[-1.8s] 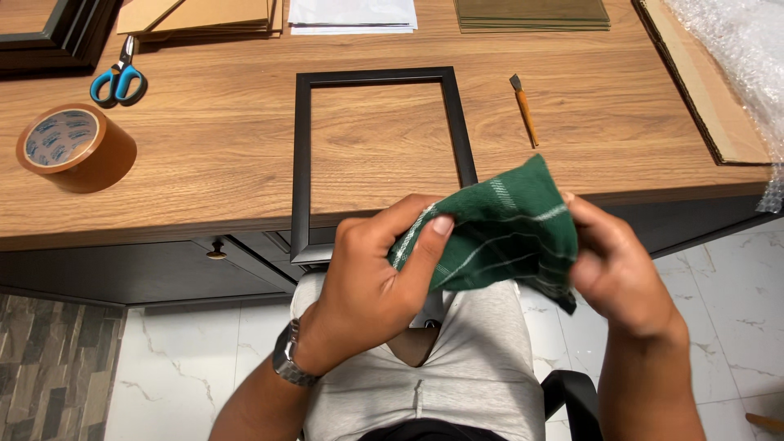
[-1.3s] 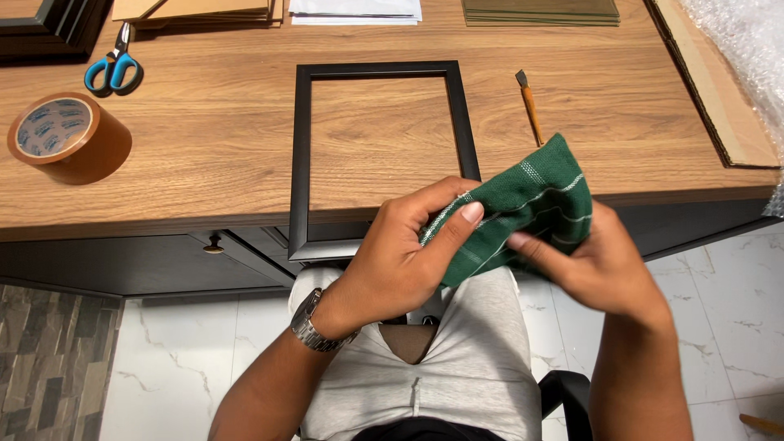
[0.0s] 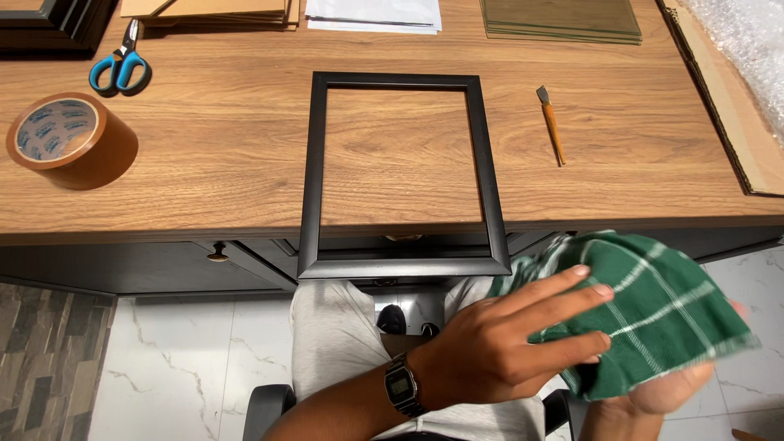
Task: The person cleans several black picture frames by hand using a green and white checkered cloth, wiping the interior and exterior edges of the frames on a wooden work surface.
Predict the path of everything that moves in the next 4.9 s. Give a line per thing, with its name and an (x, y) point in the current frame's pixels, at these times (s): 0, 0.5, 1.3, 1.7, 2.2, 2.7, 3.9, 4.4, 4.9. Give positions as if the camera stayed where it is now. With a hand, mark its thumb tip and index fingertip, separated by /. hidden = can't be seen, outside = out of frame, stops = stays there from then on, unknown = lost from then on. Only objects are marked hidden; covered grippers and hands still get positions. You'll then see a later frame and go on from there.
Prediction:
green and white checkered cloth: (637, 309) (657, 295) (511, 212) (518, 239) (475, 232) (479, 207) (481, 255) (385, 281) (427, 279)
black picture frame: (401, 169) (401, 169) (403, 167) (401, 165) (363, 168) (361, 167) (357, 168) stops
left hand: (583, 342)/(602, 331) (544, 357)/(554, 317) (361, 276)/(322, 194) (363, 270)/(322, 196) (327, 301)/(298, 195) (315, 271)/(296, 199) (340, 293)/(279, 184) (326, 270)/(278, 184) (330, 275)/(277, 183)
right hand: (603, 332)/(602, 281) (633, 277)/(658, 270) (533, 217)/(509, 200) (516, 239)/(472, 219) (478, 233)/(448, 207) (463, 179)/(472, 153) (487, 258)/(486, 235) (434, 295)/(407, 276) (452, 298)/(441, 264)

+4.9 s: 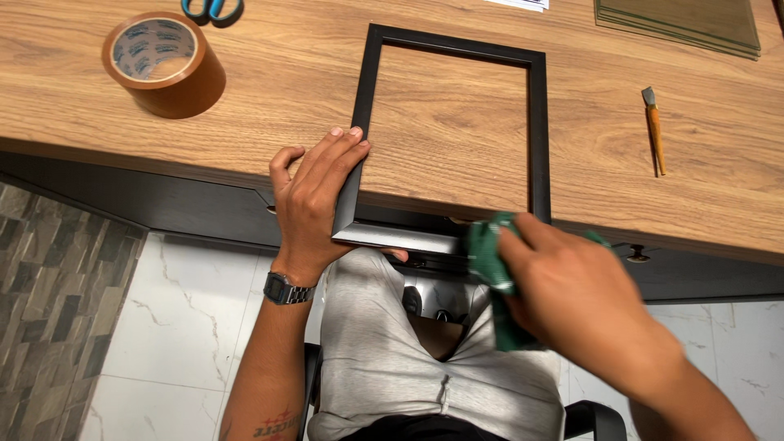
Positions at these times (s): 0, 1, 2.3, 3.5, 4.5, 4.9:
green and white checkered cloth: (496, 269) (382, 252) (390, 172) (410, 78) (515, 91) (545, 210)
left hand: (410, 249)/(368, 144) (367, 182)/(350, 133) (397, 248)/(353, 194) (419, 204)/(364, 173) (384, 165)/(366, 176) (390, 164)/(368, 171)
right hand: (519, 294)/(515, 257) (342, 234)/(331, 221) (377, 156)/(371, 134) (422, 30)/(416, 7) (540, 55)/(546, 39) (555, 173)/(566, 154)

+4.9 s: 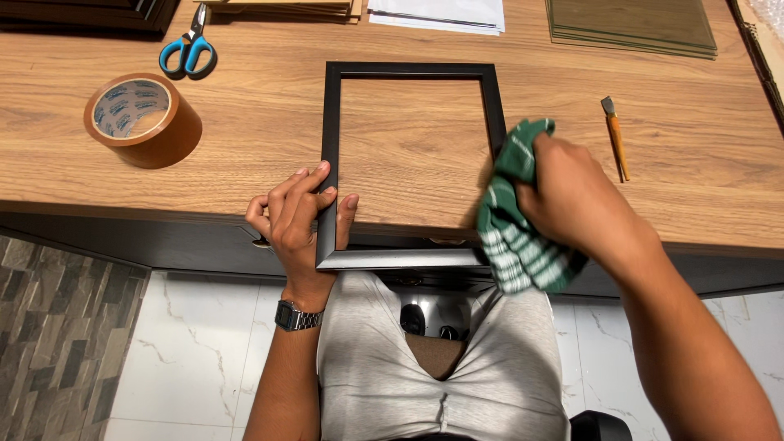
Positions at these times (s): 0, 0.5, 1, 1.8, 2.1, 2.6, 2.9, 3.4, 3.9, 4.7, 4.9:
green and white checkered cloth: (517, 220) (566, 308) (557, 338) (661, 345) (754, 375) (752, 355) (744, 336) (735, 325) (717, 370) (685, 351) (659, 300)
black picture frame: (416, 162) (415, 158) (415, 162) (569, 152) (726, 170) (714, 183) (705, 170) (697, 163) (684, 157) stops
craft knife with orange wooden handle: (616, 138) (616, 138) (616, 138) (616, 138) (616, 138) (616, 138) (616, 138) (616, 138) (605, 131) (603, 112) (550, 106)
left hand: (358, 191)/(338, 200) (356, 205)/(333, 200) (332, 239)/(336, 212) (491, 251)/(541, 248) (625, 227)/(690, 242) (655, 236)/(687, 237) (632, 231)/(671, 214) (624, 209)/(637, 175) (601, 155)/(582, 142) (571, 146)/(572, 145) (520, 148)/(522, 144)
right hand: (521, 184)/(532, 165) (540, 260)/(546, 254) (528, 280)/(530, 294) (701, 256)/(693, 280) outside outside outside outside/(773, 276) (697, 305)/(696, 313) (709, 299)/(694, 290) (706, 253)/(691, 231)

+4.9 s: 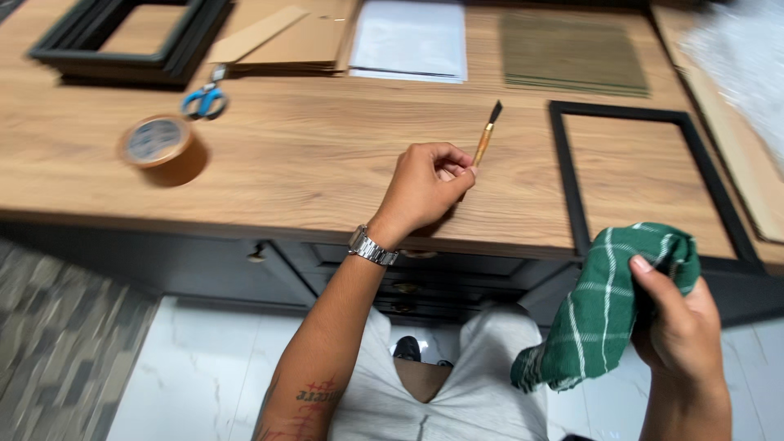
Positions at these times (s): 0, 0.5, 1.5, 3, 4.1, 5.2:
green and white checkered cloth: (600, 306) (437, 251) (464, 235) (452, 231) (521, 265) (511, 284)
black picture frame: (125, 25) (125, 25) (125, 25) outside (376, 179) (392, 176)
craft knife with orange wooden handle: (485, 137) (229, 149) (212, 177) stops
left hand: (468, 172)/(470, 170) (231, 177)/(233, 173) (177, 72)/(160, 54) (186, 41)/(180, 44) (446, 263)/(426, 261) (352, 275)/(321, 202)
right hand: (633, 261)/(623, 243) (449, 210)/(446, 204) (479, 190)/(475, 179) (473, 191)/(473, 185) (545, 229)/(543, 219) (487, 256)/(502, 261)

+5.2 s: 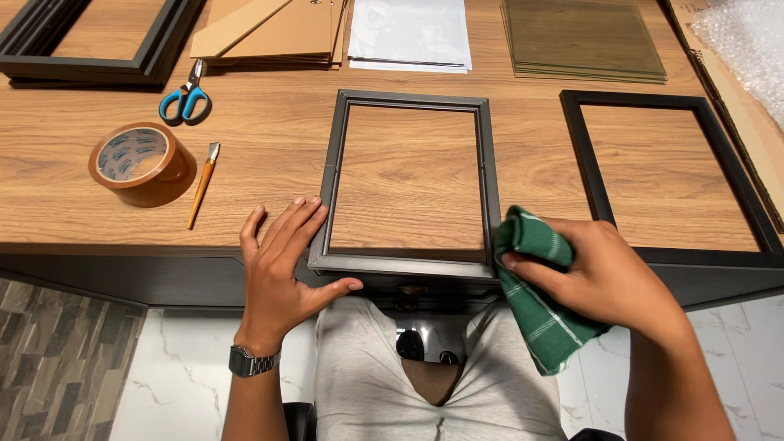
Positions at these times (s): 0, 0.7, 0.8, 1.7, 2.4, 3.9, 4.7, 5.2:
green and white checkered cloth: (539, 288) (525, 266) (525, 269) (523, 263) (526, 278) (521, 290) (501, 296) (402, 291)
left hand: (366, 286)/(328, 209) (367, 274)/(326, 209) (376, 284)/(335, 208) (336, 243)/(337, 214) (337, 248)/(335, 218) (369, 280)/(333, 215) (380, 274)/(328, 209) (376, 272)/(330, 210)
right hand: (512, 258)/(527, 262) (493, 239)/(507, 240) (494, 244)/(507, 247) (499, 239)/(510, 241) (505, 260)/(495, 248) (508, 272)/(506, 257) (500, 295)/(497, 266) (408, 291)/(405, 257)

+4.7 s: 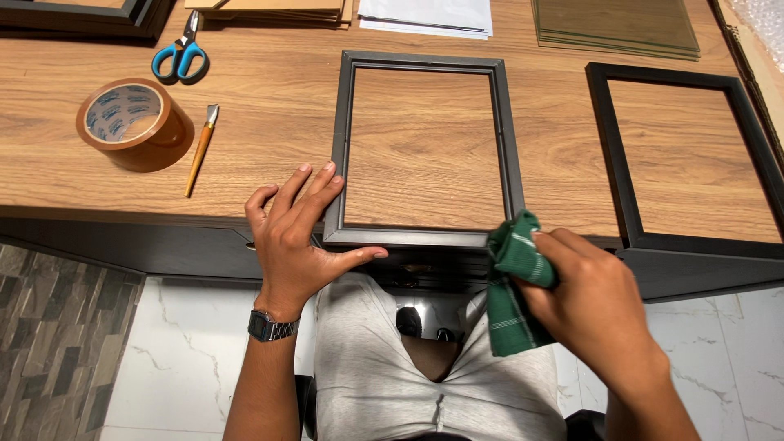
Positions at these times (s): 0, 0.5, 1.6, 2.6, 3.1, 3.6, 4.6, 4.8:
green and white checkered cloth: (517, 279) (414, 271) (365, 259) (412, 202) (373, 28) (335, 71) (335, 60) (337, 83)
black picture frame: (424, 146) (424, 145) (421, 150) (415, 143) (417, 149) (409, 153) (416, 149) (417, 155)
left hand: (392, 252)/(340, 182) (388, 250)/(342, 183) (336, 228)/(319, 187) (358, 237)/(328, 213) (385, 240)/(351, 206) (382, 240)/(351, 208) (381, 244)/(352, 209) (387, 244)/(353, 208)
right hand: (516, 279)/(514, 248) (421, 270)/(419, 236) (340, 223)/(335, 210) (396, 151)/(409, 148) (366, 43)/outside (348, 81)/(337, 74) (353, 81)/(341, 77) (355, 85)/(331, 77)

